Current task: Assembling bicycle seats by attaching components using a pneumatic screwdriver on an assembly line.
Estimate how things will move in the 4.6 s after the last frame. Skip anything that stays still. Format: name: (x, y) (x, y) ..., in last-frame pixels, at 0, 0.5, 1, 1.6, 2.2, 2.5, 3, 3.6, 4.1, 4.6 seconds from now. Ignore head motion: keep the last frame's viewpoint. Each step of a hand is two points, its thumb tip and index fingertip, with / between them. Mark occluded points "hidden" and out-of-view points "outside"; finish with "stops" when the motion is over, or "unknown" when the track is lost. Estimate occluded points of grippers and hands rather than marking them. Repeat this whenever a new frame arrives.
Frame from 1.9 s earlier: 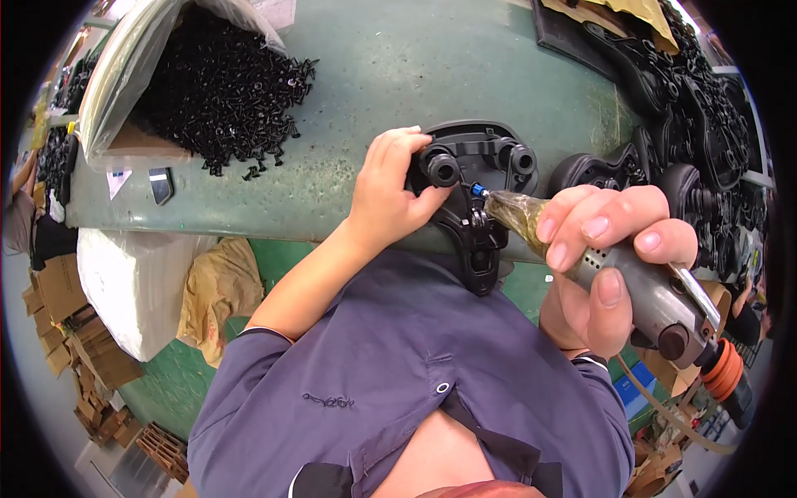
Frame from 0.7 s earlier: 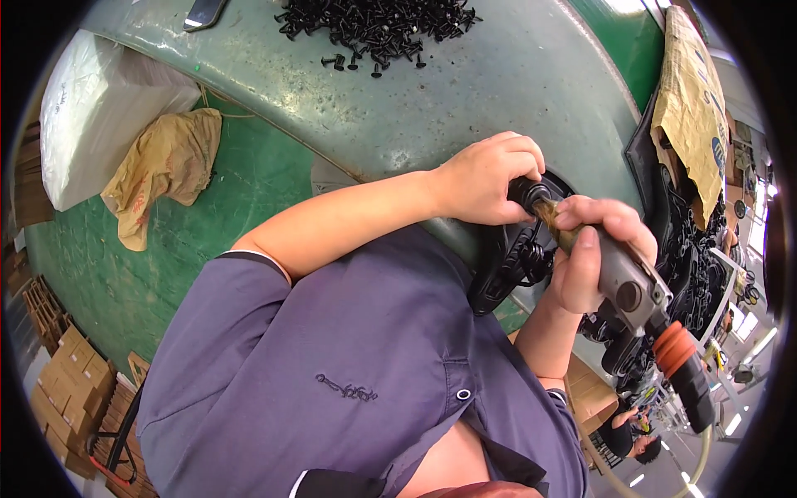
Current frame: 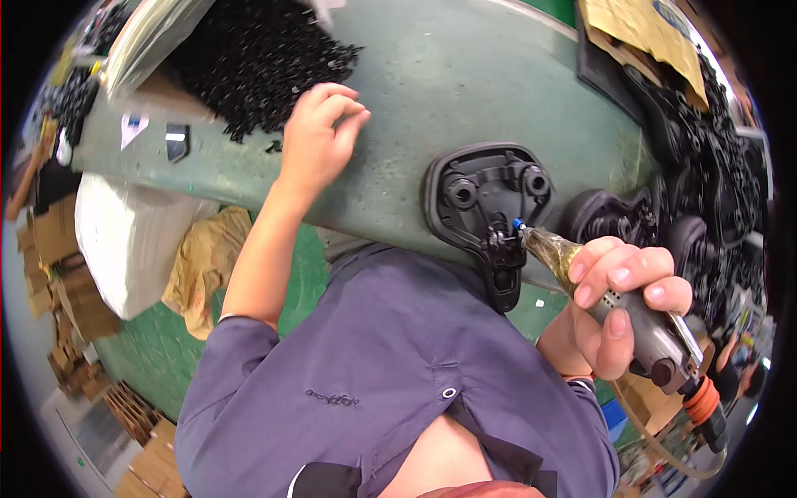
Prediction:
pneumatic screwdriver with orange collar: (629, 317) (654, 380) (673, 344) (626, 238) (610, 227) (648, 316) (630, 334) (628, 373) (624, 343) (580, 246)
black bicycle seat: (489, 212) (489, 212) (482, 214) (471, 223) (465, 219) (428, 149) outside stops
black bicycle seat: (691, 253) (691, 253) (691, 253) (691, 253) (691, 253) (691, 253) (691, 253) (692, 275) (554, 131) (494, 184)
small black screw: (366, 112) (517, 265) (632, 244) hidden hidden hidden hidden hidden hidden hidden
left hand: (360, 117)/(356, 115) (509, 274)/(526, 261) (502, 189)/(534, 151) (506, 198)/(518, 172) (509, 190)/(530, 165) (474, 121)/(491, 97) (605, 88)/(599, 73) (680, 248)/(672, 222) (469, 65)/(503, 57) (501, 96)/(491, 80)
right hand: (613, 319)/(659, 294) (626, 400)/(665, 385) (644, 324)/(691, 308) (575, 195)/(612, 171) (561, 189)/(587, 158) (609, 269)/(652, 257) (608, 300)/(636, 293) (611, 341)/(638, 335) (600, 314)/(625, 304) (549, 250)/(559, 231)

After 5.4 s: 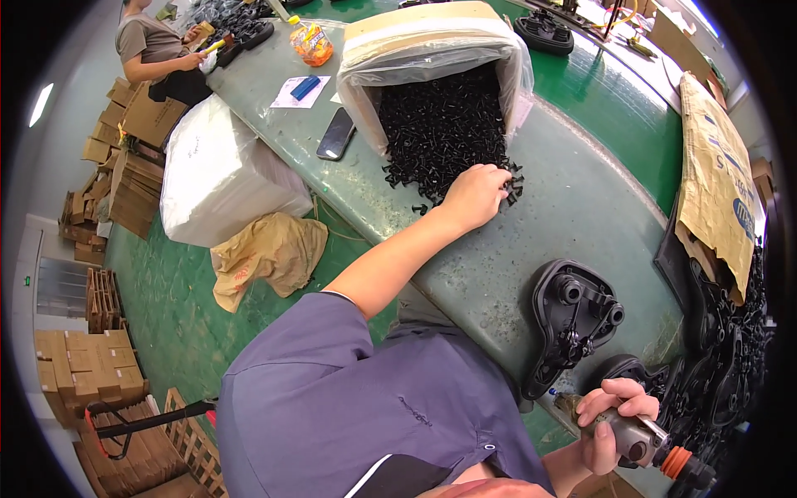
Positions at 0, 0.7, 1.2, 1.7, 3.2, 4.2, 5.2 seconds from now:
pneumatic screwdriver with orange collar: (625, 433) (625, 429) (623, 431) (616, 438) (624, 420) (607, 368) (593, 350)
black bicycle seat: (570, 321) (570, 321) (570, 321) (570, 321) (570, 325) (569, 342) (565, 343)
small black screw: hidden (515, 265) (546, 355) (540, 357) (584, 341) (548, 302) hidden
left hand: (503, 193)/(505, 182) (510, 256)/(517, 255) (543, 347)/(552, 348) (536, 355)/(546, 358) (563, 294)/(573, 267) (557, 317)/(563, 288) (549, 320)/(556, 293)
right hand: (597, 427)/(625, 407) (600, 418)/(630, 401) (606, 426)/(642, 404) (590, 430)/(626, 422) (622, 437)/(660, 409) (607, 362)/(643, 341) (565, 323)/(593, 308)

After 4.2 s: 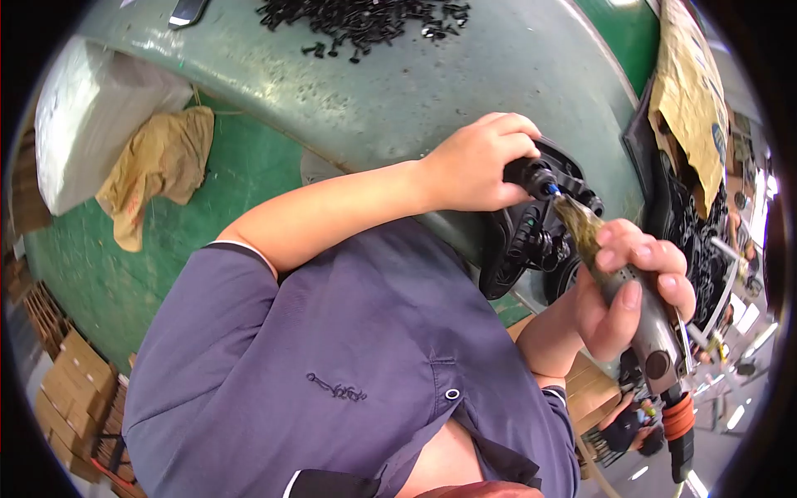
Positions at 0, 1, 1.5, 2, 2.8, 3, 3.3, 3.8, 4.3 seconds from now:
pneumatic screwdriver with orange collar: (633, 301) (615, 272) (640, 344) (650, 391) (657, 375) (657, 355) (657, 331) (657, 307) (655, 278)
black bicycle seat: (536, 218) (527, 217) (509, 210) (509, 210) (499, 205) (488, 196) (489, 208) (494, 224) (502, 230)
small black screw: hidden hidden hidden (540, 193) (665, 300) (658, 280) (647, 252) hidden hidden
left hand: (524, 188)/(534, 153) (514, 192)/(526, 159) (429, 41)/(426, 25) (543, 178)/(555, 176) (543, 199)/(589, 182) (535, 190)/(574, 182) (535, 204)/(560, 188) (539, 209)/(563, 199) (541, 214)/(560, 195)
right hand: (630, 289)/(682, 282) (572, 221)/(620, 212) (623, 320)/(660, 319) (636, 395)/(668, 389) (646, 352)/(676, 353) (650, 320)/(674, 319) (647, 287)/(674, 289) (641, 264)/(676, 264) (636, 240)/(661, 239)

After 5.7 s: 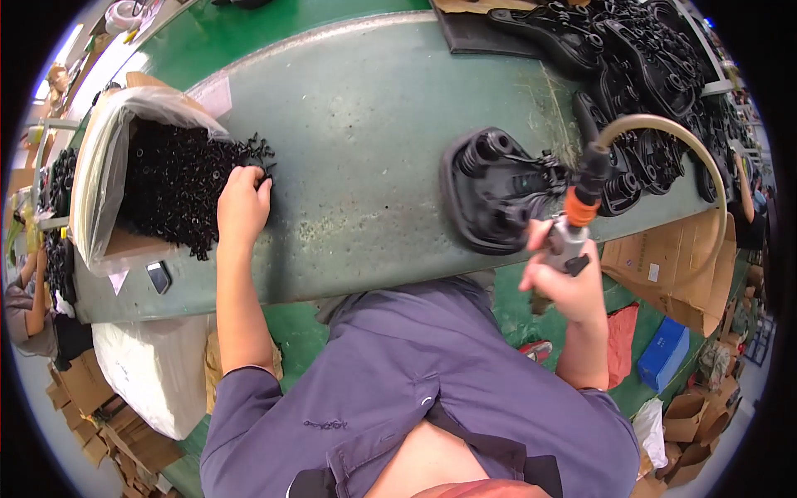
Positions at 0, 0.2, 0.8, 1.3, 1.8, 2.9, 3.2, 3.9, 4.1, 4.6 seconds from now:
pneumatic screwdriver with orange collar: (564, 247) (464, 247) (567, 319) (545, 317) (536, 285) (436, 201) (421, 193) (477, 263) (514, 253) (594, 313)
black bicycle seat: (502, 189) (425, 196) (422, 204) (422, 204) (425, 214) stops
small black screw: hidden hidden (414, 258) (412, 260) (384, 226) hidden hidden hidden hidden hidden
left hand: (266, 182)/(258, 177) (268, 175)/(261, 172) (405, 267)/(415, 250) (410, 267)/(428, 257) (383, 213)/(363, 161) (406, 203)/(384, 182) (407, 202)/(383, 183) (383, 228)/(362, 201) (280, 171)/(272, 161) (431, 251)/(441, 242)
right hand: (533, 265)/(532, 242) (434, 287)/(415, 239) (558, 349)/(604, 304) (525, 346)/(562, 310) (555, 298)/(581, 242) (417, 186)/(408, 136) (400, 178)/(390, 138) (480, 262)/(493, 199) (499, 254)/(518, 195) (607, 349)/(650, 305)

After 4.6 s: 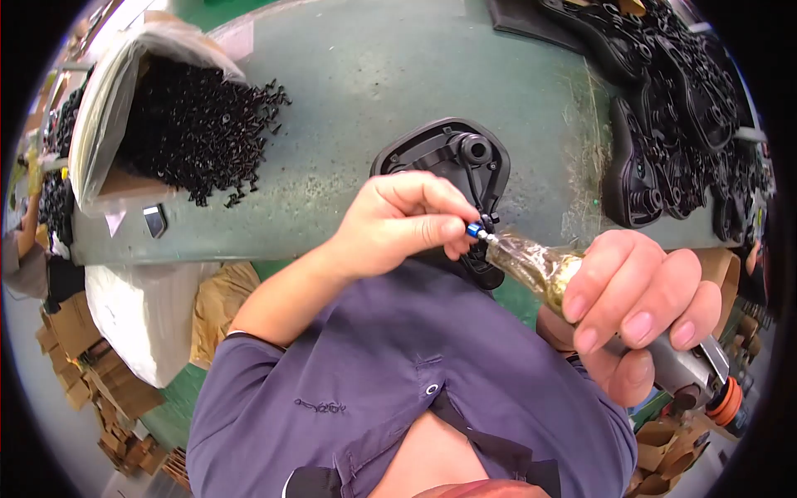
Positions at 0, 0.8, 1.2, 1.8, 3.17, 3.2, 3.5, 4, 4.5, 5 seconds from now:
pneumatic screwdriver with orange collar: (623, 330) (663, 257) (623, 200) (557, 160) (521, 201) (514, 212) (529, 232) (549, 328) (510, 328) (513, 340)
black bicycle seat: (446, 184) (454, 194) (454, 200) (449, 206) outside outside outside hidden hidden hidden
black bicycle seat: (633, 168) (633, 168) hidden hidden (490, 144) (470, 153) (409, 183) stops
small black screw: (464, 225) (560, 172) (499, 149) hidden hidden hidden hidden hidden hidden hidden
small black screw: hidden hidden hidden hidden hidden hidden hidden (395, 251) (395, 253) (413, 246)
left hand: (449, 227)/(462, 218) (447, 168)/(470, 136) (451, 175)/(458, 147) (464, 171)/(468, 142) (276, 124)/(270, 115) (276, 125)/(271, 115) (271, 130)/(266, 128) (384, 251)/(404, 241) (389, 261)/(394, 246) (401, 238)/(417, 244)
right hand: (627, 370)/(680, 336) (625, 225)/(664, 190) (565, 161)/(599, 130) (489, 138)/(499, 112) (507, 222)/(505, 200) (496, 240)/(491, 217) (502, 256)/(501, 231) (566, 375)/(619, 323) (509, 357)/(545, 302) (508, 393)/(550, 328)

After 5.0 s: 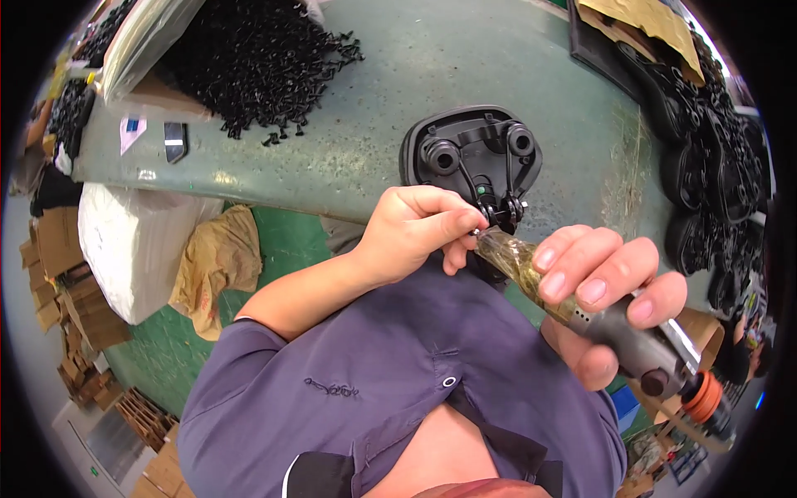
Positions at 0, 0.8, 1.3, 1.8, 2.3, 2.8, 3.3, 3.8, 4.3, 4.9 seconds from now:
pneumatic screwdriver with orange collar: (604, 324) (572, 255) (486, 233) (476, 195) (547, 237) (644, 289) (663, 328) (679, 296) (631, 237) (607, 193)
black bicycle seat: (473, 172) (476, 180) (477, 181) (474, 185) (479, 192) (486, 181) (486, 181) (496, 194) (480, 202) (479, 202)
small black screw: (474, 229) (414, 171) hidden hidden hidden hidden hidden hidden hidden hidden
small black screw: hidden hidden hidden hidden hidden (367, 121) (505, 227) (614, 185) (535, 146) hidden
left hand: (467, 218)/(477, 228) (438, 168)/(434, 128) (450, 171)/(433, 138) (453, 167)/(435, 139) (453, 197)/(435, 160) (358, 127)/(356, 130) (499, 239)/(514, 225) (488, 161)/(510, 129) (495, 171)/(505, 143) (501, 168)/(505, 143)
right hand: (586, 375)/(639, 314) (570, 263)/(602, 203) (460, 218)/(494, 178) (433, 158)/(463, 141) (550, 233)/(574, 170) (649, 317)/(686, 281) (648, 358)/(687, 330) (656, 280)/(694, 255) (574, 186)/(609, 168) (547, 152)/(568, 142)

